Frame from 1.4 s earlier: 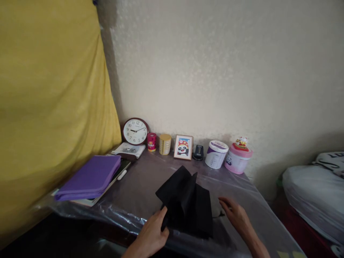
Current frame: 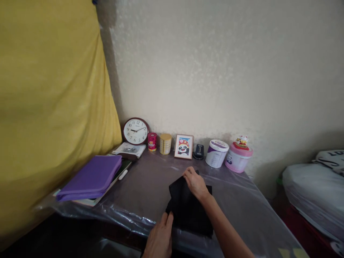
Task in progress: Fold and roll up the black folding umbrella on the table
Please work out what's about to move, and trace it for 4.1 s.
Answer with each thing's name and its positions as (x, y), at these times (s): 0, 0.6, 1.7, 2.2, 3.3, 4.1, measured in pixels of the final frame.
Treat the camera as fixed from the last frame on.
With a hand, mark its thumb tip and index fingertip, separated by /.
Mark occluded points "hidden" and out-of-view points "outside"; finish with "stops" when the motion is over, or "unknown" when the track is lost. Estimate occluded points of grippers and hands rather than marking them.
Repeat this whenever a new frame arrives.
left hand: (165, 235)/(173, 214) (172, 228)/(172, 206) (173, 225)/(176, 201) (173, 226)/(172, 204) (175, 222)/(170, 204) (174, 223)/(170, 206)
right hand: (185, 176)/(183, 177) (181, 180)/(179, 181) (183, 184)/(180, 180) (184, 178)/(183, 176) (201, 202)/(201, 198) (176, 190)/(181, 181)

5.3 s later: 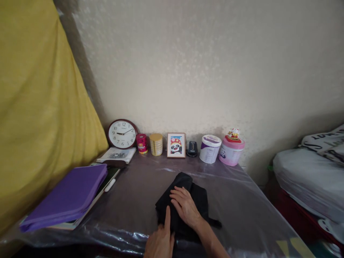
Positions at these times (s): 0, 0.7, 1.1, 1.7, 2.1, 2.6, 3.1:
right hand: (174, 200)/(169, 197) (200, 180)/(199, 177) (206, 201)/(205, 200) (201, 197)/(200, 199) unknown

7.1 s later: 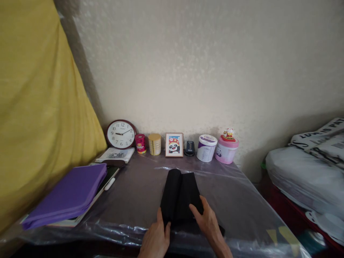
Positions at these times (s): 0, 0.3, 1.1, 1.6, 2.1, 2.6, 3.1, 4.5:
left hand: (167, 221)/(161, 207) (167, 221)/(160, 208) (168, 228)/(160, 210) (166, 230)/(166, 214) (165, 227)/(161, 205) (165, 226)/(159, 205) stops
right hand: (193, 204)/(196, 196) (180, 195)/(181, 185) (159, 199)/(161, 188) (155, 201)/(154, 201) (166, 195)/(161, 196) (177, 171)/(175, 168) (198, 191)/(197, 191) (164, 189)/(164, 182)

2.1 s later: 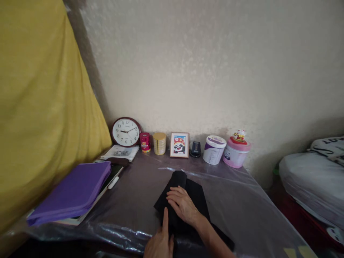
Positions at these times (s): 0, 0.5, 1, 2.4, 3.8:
right hand: (171, 201)/(166, 200) (182, 174)/(181, 170) (205, 197)/(203, 197) (169, 193)/(169, 185) (169, 191)/(164, 192)

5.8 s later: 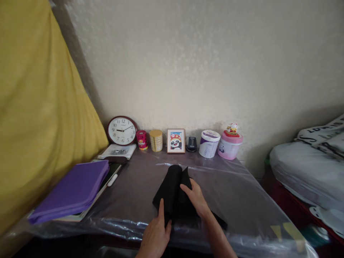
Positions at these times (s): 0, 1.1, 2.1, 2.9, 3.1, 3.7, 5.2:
left hand: (167, 220)/(161, 200) (168, 226)/(168, 202) (167, 219)/(162, 199) (167, 218)/(161, 199) (167, 216)/(160, 198) (166, 212)/(158, 197) (167, 217)/(159, 200)
right hand: (183, 184)/(182, 180) (164, 189)/(165, 180) (170, 181)/(166, 178) (193, 174)/(191, 171) (199, 181)/(197, 181) (191, 180)/(190, 177) (167, 176)/(169, 171)

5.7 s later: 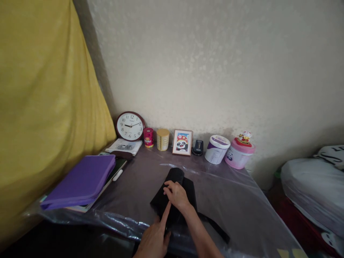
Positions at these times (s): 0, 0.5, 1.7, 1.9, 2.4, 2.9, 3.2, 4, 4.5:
left hand: (167, 231)/(168, 203) (166, 224)/(163, 201) (166, 219)/(160, 199) (166, 218)/(160, 199) (167, 219)/(160, 201) (165, 221)/(159, 202) (165, 223)/(158, 202) (161, 228)/(162, 208) (163, 225)/(159, 201)
right hand: (166, 188)/(163, 185) (171, 194)/(166, 192) (192, 190)/(190, 193) (190, 187)/(189, 190) (180, 179)/(180, 176) (171, 179)/(173, 174) (170, 181)/(173, 175) (161, 202)/(155, 200) (169, 181)/(164, 179)

